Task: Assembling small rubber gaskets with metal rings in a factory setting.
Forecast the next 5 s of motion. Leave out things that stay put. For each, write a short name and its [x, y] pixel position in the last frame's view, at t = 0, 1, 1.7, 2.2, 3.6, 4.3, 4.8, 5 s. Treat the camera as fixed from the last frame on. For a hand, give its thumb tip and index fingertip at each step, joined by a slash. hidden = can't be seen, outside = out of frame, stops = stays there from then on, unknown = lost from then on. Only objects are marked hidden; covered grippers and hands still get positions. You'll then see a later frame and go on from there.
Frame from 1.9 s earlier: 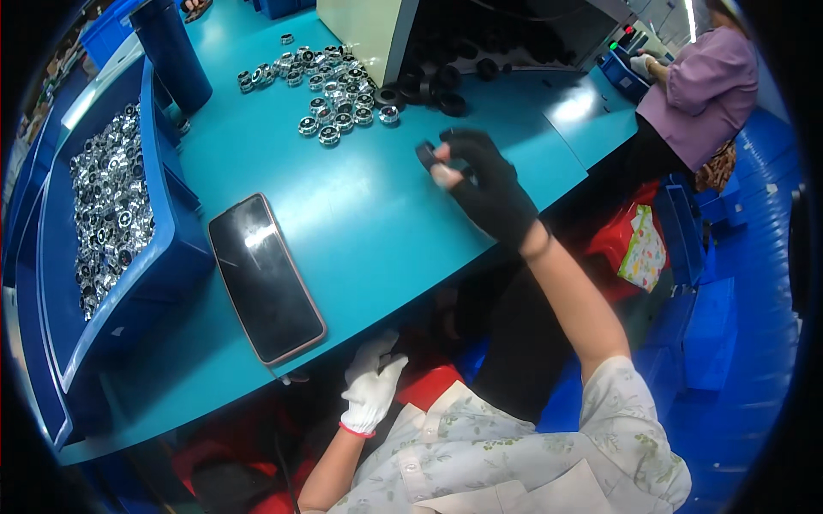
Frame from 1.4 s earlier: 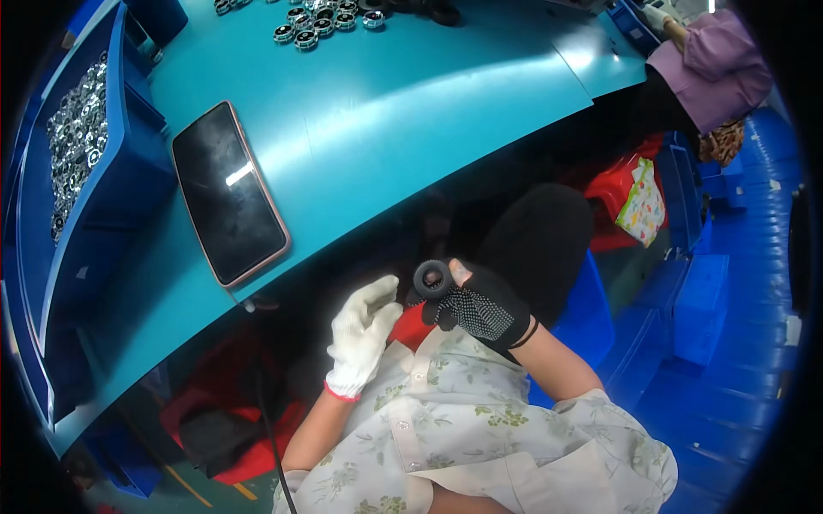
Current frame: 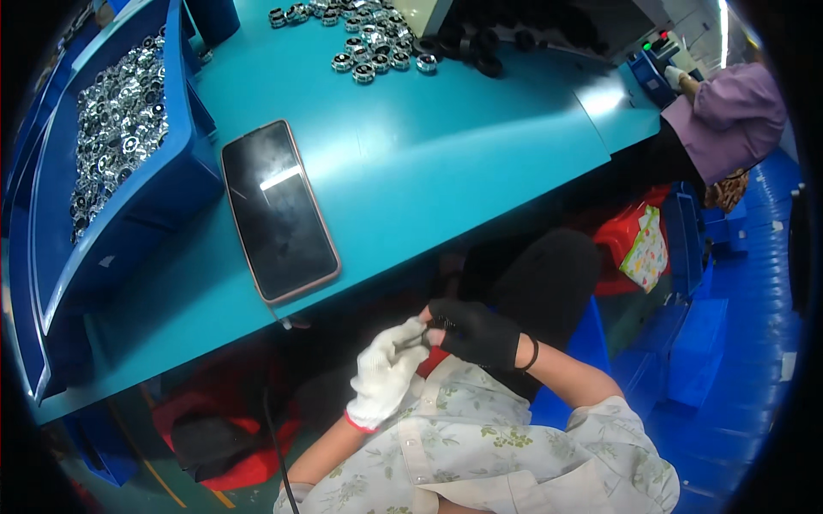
black rubber ring: [422, 334] [407, 319] [414, 333] [411, 330] [408, 339] [409, 341] [404, 339] [397, 339]
chrome metal ring: [426, 62] [448, 86] [465, 118] [420, 334] hidden [411, 341] stops
left hand: [424, 354]/[419, 325] [393, 325]/[405, 301] [404, 341]/[406, 316] [408, 342]/[409, 316] [414, 347]/[405, 323] [411, 345]/[410, 326] stops
right hand: [435, 341]/[427, 322] [454, 84]/[452, 71] [472, 124]/[476, 114] [430, 348]/[426, 326] [420, 349]/[418, 334] [419, 357]/[406, 325] [419, 354]/[415, 333] [414, 363]/[409, 337]

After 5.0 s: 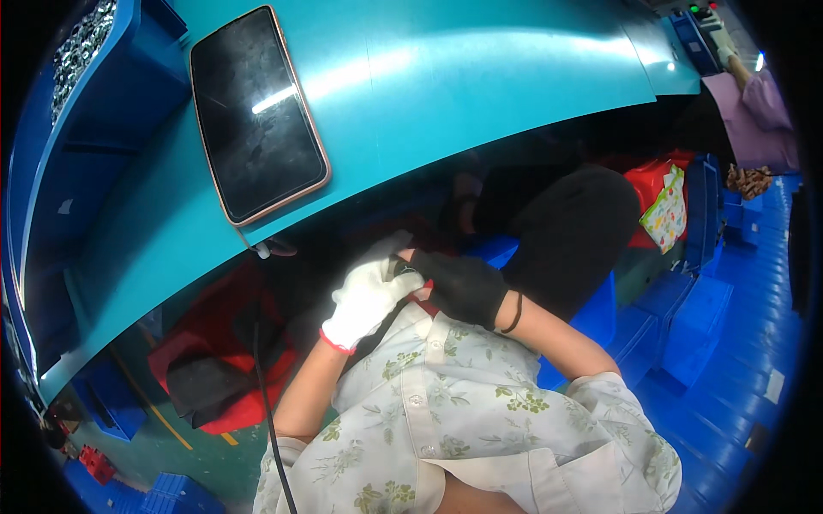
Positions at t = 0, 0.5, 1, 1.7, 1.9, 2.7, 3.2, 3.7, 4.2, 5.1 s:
black rubber ring: [403, 269] [406, 270] [415, 273] [408, 274] [418, 273] [417, 275] [423, 266] [424, 270] hidden hidden
black rubber ring: hidden hidden hidden hidden hidden hidden hidden hidden outside [502, 223]
left hand: [422, 281]/[422, 256] [417, 283]/[410, 246] [421, 280]/[424, 265] [422, 284]/[418, 249] [428, 284]/[421, 254] [426, 287]/[417, 252] [410, 276]/[412, 257] [417, 281]/[413, 249] [376, 213]/[357, 185] [421, 259]/[421, 233]
right hand: [421, 298]/[416, 267] [425, 293]/[418, 262] [428, 298]/[418, 261] [429, 295]/[417, 267] [429, 291]/[420, 257] [429, 295]/[415, 262] [425, 290]/[420, 249] [446, 240]/[438, 287] [515, 209]/[502, 209] [524, 211]/[478, 222]

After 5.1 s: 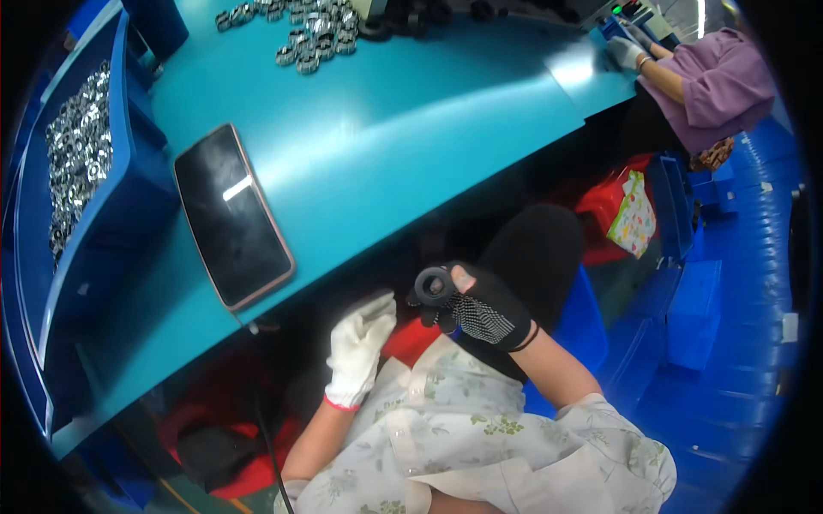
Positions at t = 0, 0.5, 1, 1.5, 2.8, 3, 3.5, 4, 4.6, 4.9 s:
black rubber ring: [433, 285] [401, 325] [389, 325] [380, 329] [389, 319] [387, 318] hidden hidden hidden hidden
chrome metal ring: [306, 64] [306, 64] [306, 64] [306, 64] [379, 292] [391, 323] hidden hidden hidden hidden
left hand: [392, 321]/[389, 299] [377, 336]/[372, 312] [376, 333]/[377, 313] [391, 338]/[385, 308] [401, 324]/[396, 306] [411, 328]/[389, 300] [415, 322]/[401, 298] [402, 308]/[400, 296] [397, 302]/[403, 308] [401, 305]/[405, 309]
right hand: [462, 268]/[427, 284] [420, 315]/[405, 323] [400, 348]/[398, 300] [406, 244]/[399, 233] [418, 333]/[407, 317] [413, 335]/[403, 296] [416, 323]/[408, 300] [407, 324]/[397, 293] stops

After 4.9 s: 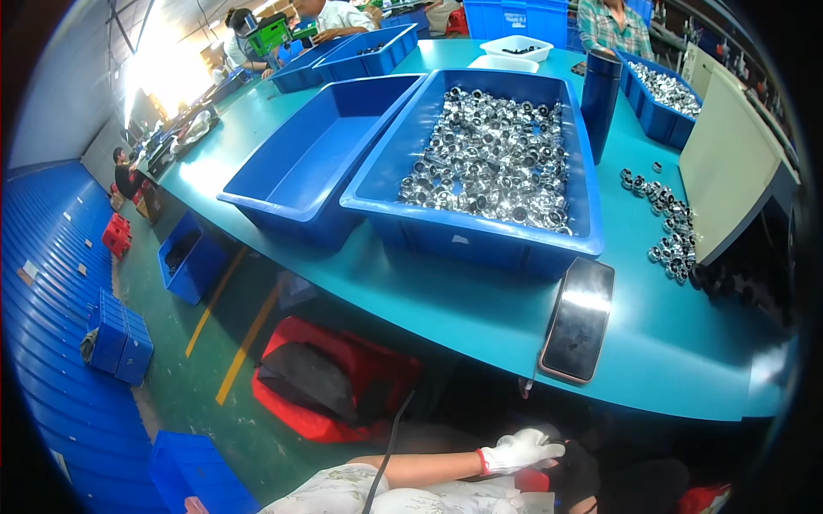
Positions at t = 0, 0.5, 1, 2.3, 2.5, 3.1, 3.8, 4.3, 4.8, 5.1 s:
black rubber ring: hidden [555, 433] [548, 444] [546, 445] [552, 449] [554, 454] hidden hidden hidden hidden
chrome metal ring: hidden [574, 425] hidden [581, 435] [587, 437] [589, 444] hidden hidden hidden hidden
black rubber ring: hidden hidden hidden hidden hidden hidden [717, 283] [718, 308] [588, 448] [583, 454]
left hand: [565, 449]/[561, 454] [554, 436]/[555, 440] [549, 450]/[555, 442] [547, 450]/[552, 438] [550, 442]/[552, 448] [550, 455]/[555, 441] [543, 436]/[558, 416] [554, 457]/[555, 439] [575, 441]/[583, 434] [563, 448]/[574, 442]
right hand: [551, 462]/[566, 440] [552, 450]/[570, 429] [544, 463]/[560, 440] [542, 465]/[556, 441] [543, 466]/[559, 439] [579, 444]/[544, 468] [700, 342]/[705, 331] [708, 315]/[719, 300] [571, 465]/[598, 433] [555, 473]/[580, 445]

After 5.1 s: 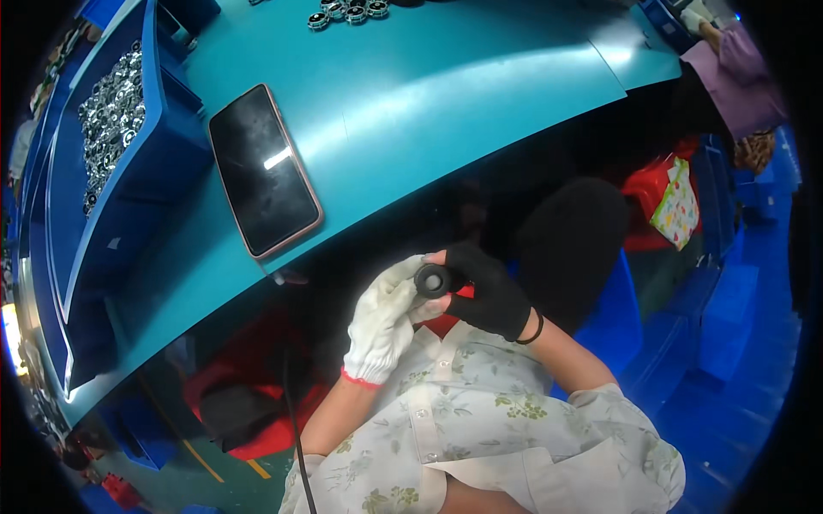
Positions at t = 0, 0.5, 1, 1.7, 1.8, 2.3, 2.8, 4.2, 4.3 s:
black rubber ring: [432, 280] [419, 279] [419, 285] [412, 269] [408, 273] [406, 268] [432, 275] stops
chrome metal ring: [377, 9] [377, 9] [377, 9] [377, 9] [376, 8] [429, 184] [442, 280] [445, 268] [444, 268]
left hand: [415, 283]/[425, 261] [414, 293]/[399, 264] [410, 289]/[421, 261] [405, 280]/[408, 256] [403, 280]/[405, 258] [404, 280]/[408, 255] [436, 294]/[432, 262] [433, 275]/[432, 258] [431, 274]/[432, 257]
right hand: [439, 307]/[432, 262] [438, 300]/[425, 265] [441, 307]/[430, 269] [408, 67]/[406, 48] [387, 23]/[390, 11] [447, 201]/[440, 163] [452, 296]/[443, 274] [434, 290]/[432, 255] [434, 288]/[433, 249]

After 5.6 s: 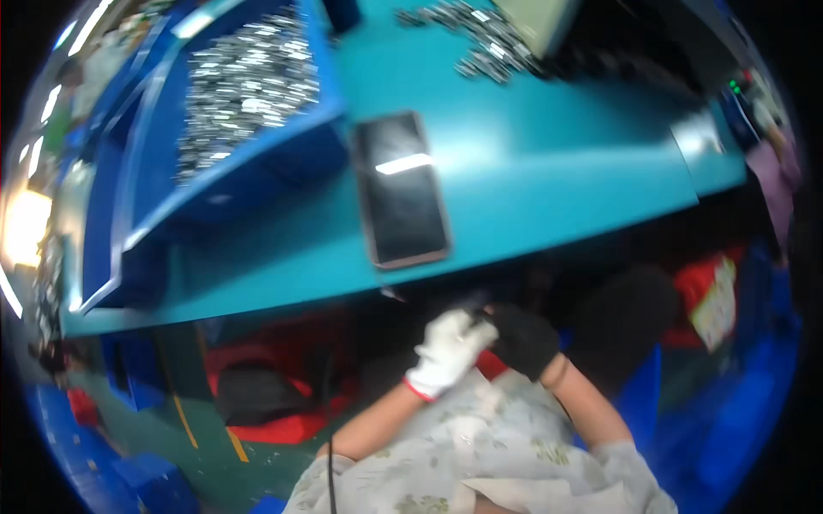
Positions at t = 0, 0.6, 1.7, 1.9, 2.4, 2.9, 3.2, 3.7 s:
black rubber ring: [481, 317] [498, 328] [498, 328] [498, 323] hidden hidden hidden hidden
black rubber ring: [553, 70] [553, 70] [553, 70] [553, 70] [553, 70] [573, 194] [538, 328] [511, 340]
left hand: [492, 330]/[490, 321] [493, 337]/[494, 326] [491, 339]/[496, 313] [491, 334]/[496, 311] [471, 288]/[482, 290] [486, 314]/[490, 302] [497, 331]/[495, 311] [492, 339]/[499, 323]
right hand: [494, 343]/[488, 312] [509, 337]/[505, 317] [502, 353]/[509, 311] [507, 346]/[517, 306] [583, 129]/[581, 112] [586, 200]/[576, 190] [558, 320]/[530, 320] [510, 363]/[523, 319]

